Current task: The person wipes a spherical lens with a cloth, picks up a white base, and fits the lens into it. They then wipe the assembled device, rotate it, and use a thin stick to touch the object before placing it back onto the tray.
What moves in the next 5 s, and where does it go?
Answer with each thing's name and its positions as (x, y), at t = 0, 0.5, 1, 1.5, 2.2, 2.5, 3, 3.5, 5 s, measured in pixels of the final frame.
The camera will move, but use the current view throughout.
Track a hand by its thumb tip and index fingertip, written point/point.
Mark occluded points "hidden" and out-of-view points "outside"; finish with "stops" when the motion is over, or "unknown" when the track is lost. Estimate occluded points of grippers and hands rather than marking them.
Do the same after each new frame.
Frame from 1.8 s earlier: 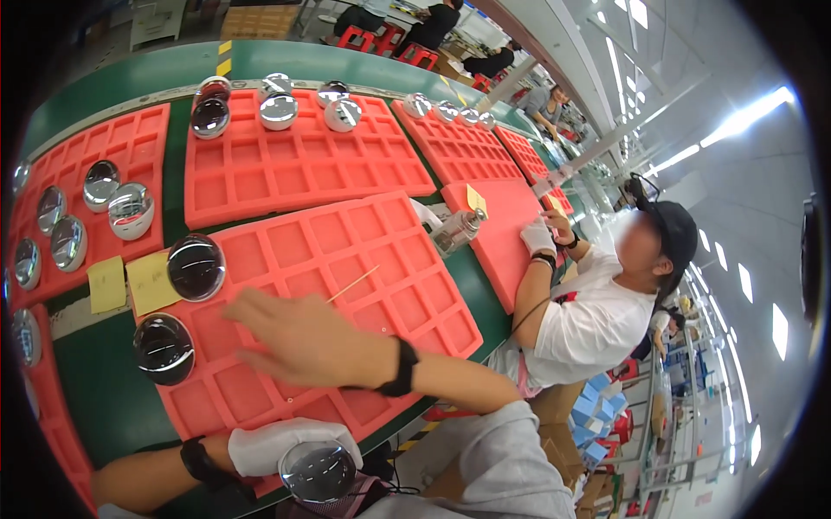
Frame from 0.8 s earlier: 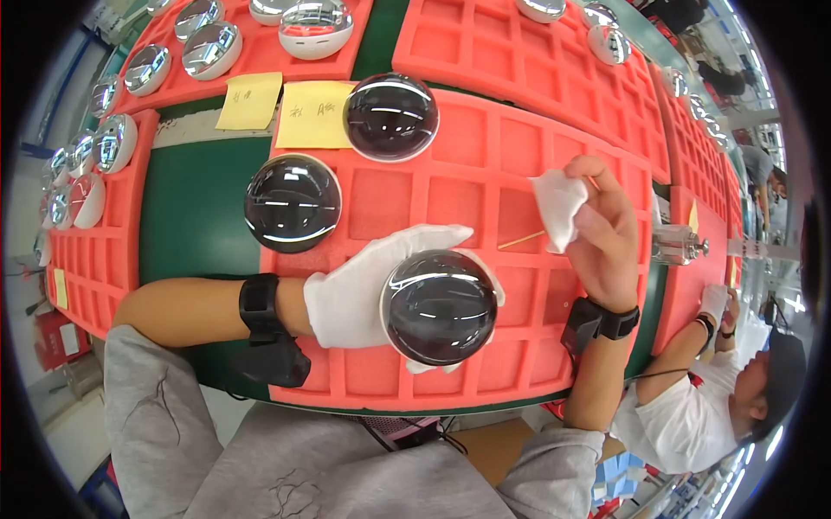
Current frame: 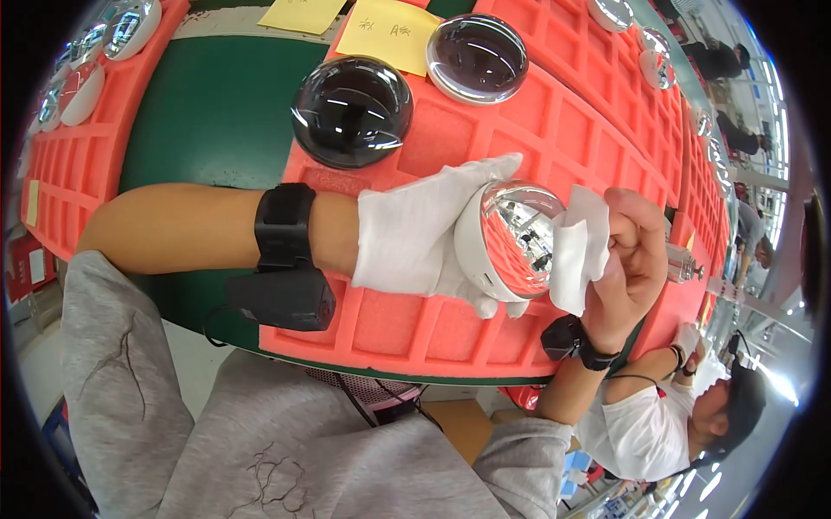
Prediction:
glass ball lamp with white base: (513, 241) (498, 269) (517, 244) (519, 245) (508, 223) (506, 224) (503, 241) (497, 226) (514, 256)
white wiping cloth: (579, 247) (574, 255) (580, 222) (579, 223) (570, 222) (562, 226) (558, 233) (570, 215) (554, 227)
left hand: (517, 155)/(553, 246) (498, 306)/(531, 206) (521, 251)/(539, 194) (507, 153)/(555, 229) (511, 132)/(557, 231) (523, 151)/(555, 232) (517, 161)/(542, 232) (502, 134)/(537, 197) (513, 329)/(544, 221)
right hand: (605, 251)/(603, 188) (609, 260)/(601, 212) (586, 250)/(591, 198) (587, 241)/(584, 181) (575, 243)/(574, 172) (565, 253)/(574, 179) (557, 264)/(573, 191) (560, 260)/(593, 189) (568, 256)/(556, 208)

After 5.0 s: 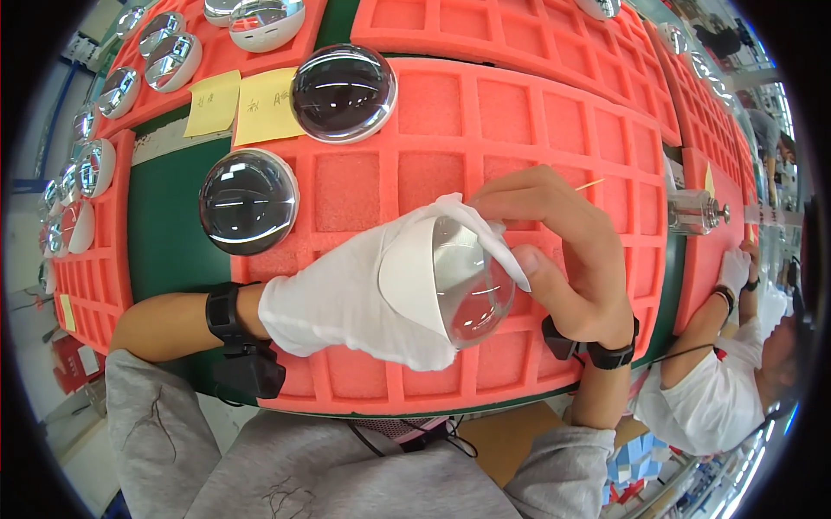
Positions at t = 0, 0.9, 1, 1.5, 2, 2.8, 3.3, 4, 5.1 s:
glass ball lamp with white base: (448, 282) (437, 281) (431, 281) (426, 275) (443, 264) (449, 296) (449, 272) (453, 264) (451, 304)
white wiping cloth: (483, 236) (465, 280) (464, 272) (453, 261) (510, 232) (512, 263) (507, 252) (521, 258) (465, 254)
left hand: (452, 365)/(491, 226) (449, 215)/(483, 282) (441, 212)/(482, 282) (411, 181)/(477, 211) (413, 196)/(479, 217) (463, 378)/(474, 233) (465, 358)/(476, 207) (465, 339)/(483, 209) (459, 359)/(490, 267)
right hand: (507, 265)/(483, 212) (451, 335)/(464, 235) (452, 334)/(465, 221) (473, 345)/(471, 256) (515, 259)/(514, 236) (510, 286)/(517, 257) (496, 310)/(516, 258) (519, 306)/(529, 272) (510, 294)/(479, 245)

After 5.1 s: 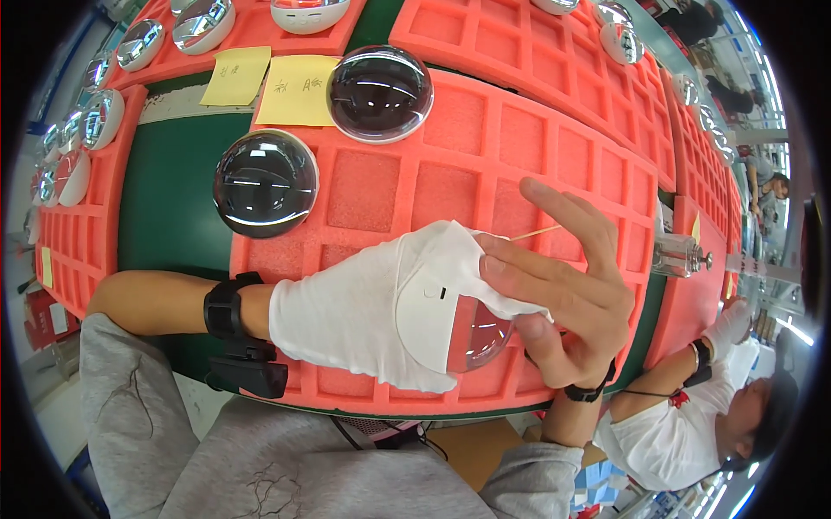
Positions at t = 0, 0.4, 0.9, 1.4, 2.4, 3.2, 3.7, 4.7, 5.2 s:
glass ball lamp with white base: (452, 315) (451, 328) (451, 335) (448, 339) (448, 293) (417, 264) (415, 267) (394, 288) (626, 210)
white wiping cloth: (478, 270) (489, 263) (489, 274) (482, 285) (494, 264) (490, 234) (492, 244) (431, 232) (666, 202)
left hand: (454, 368)/(493, 285) (432, 362)/(468, 291) (420, 367)/(479, 302) (436, 341)/(492, 305) (442, 376)/(495, 266) (412, 158)/(491, 244) (414, 170)/(478, 269) (383, 193)/(449, 244) (449, 222)/(488, 298)
right hand: (517, 312)/(490, 263) (532, 287)/(506, 243) (530, 292)/(500, 251) (514, 300)/(491, 260) (515, 312)/(486, 258) (502, 281)/(485, 228) (455, 330)/(477, 232) (394, 331)/(446, 234) (581, 234)/(634, 191)

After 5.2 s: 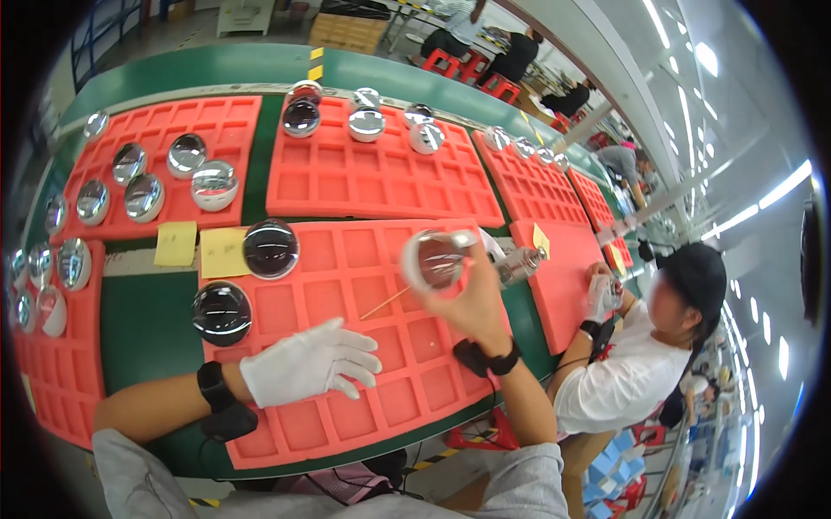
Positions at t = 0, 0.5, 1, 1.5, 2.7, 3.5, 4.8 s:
glass ball lamp with white base: (434, 261) (480, 235) (481, 238) (480, 237) (550, 196) (537, 209) (537, 209)
white wiping cloth: (466, 240) (502, 226) (502, 226) (499, 224) hidden (564, 190) (382, 308)
glass ball lamp with white base: (427, 138) (427, 138) (427, 138) (427, 138) (427, 138) (427, 138) (461, 152)
left hand: (330, 311)/(372, 348) (357, 342)/(379, 369) (359, 346)/(381, 372) (360, 342)/(383, 379) (346, 371)/(368, 398) (373, 368)/(387, 394) (384, 371)/(398, 392)
right hand: (417, 288)/(441, 246) (465, 243)/(498, 228) (465, 250)/(495, 228) (464, 249)/(497, 227) (538, 204)/(547, 190) (566, 183)/(570, 185) (448, 158)/(465, 144)

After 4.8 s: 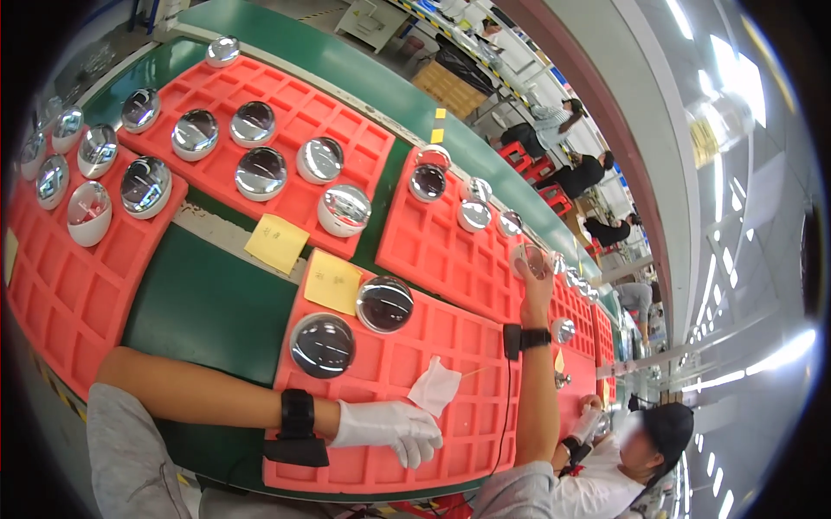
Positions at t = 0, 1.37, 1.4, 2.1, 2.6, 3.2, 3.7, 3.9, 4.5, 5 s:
glass ball lamp with white base: (530, 262) (379, 380) (382, 379) (325, 354) (370, 377) (411, 394) (407, 396) (404, 393) (407, 395) (413, 399)
left hand: (432, 428)/(432, 448) (375, 383)/(349, 338) (374, 383)/(351, 338) (304, 341)/(303, 311) (369, 390)/(350, 339) (427, 427)/(406, 368) (421, 426)/(406, 367) (421, 425)/(404, 366) (423, 424)/(406, 363) (426, 428)/(410, 370)
right hand: (517, 262)/(531, 253) (387, 423)/(451, 333) (386, 422)/(452, 331) (362, 414)/(427, 321) (382, 418)/(435, 333) (520, 443)/(580, 419) (513, 437)/(569, 432) (512, 436)/(567, 433) (513, 437)/(567, 430) (515, 438)/(570, 415)

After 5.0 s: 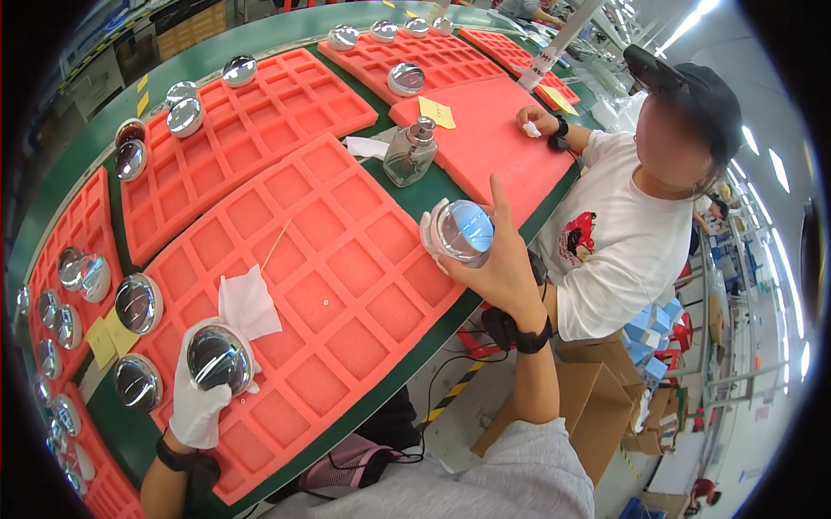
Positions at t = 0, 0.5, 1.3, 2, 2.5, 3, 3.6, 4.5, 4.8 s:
glass ball lamp with blue light: (464, 231) (461, 230) (452, 237) (456, 234) (459, 235) (461, 139) stops
right hand: (445, 261)/(496, 174) (450, 259)/(506, 177) (452, 254)/(518, 185) (456, 254)/(524, 184) (460, 255)/(527, 190) (455, 300)/(463, 314) (409, 301)/(424, 316) unknown

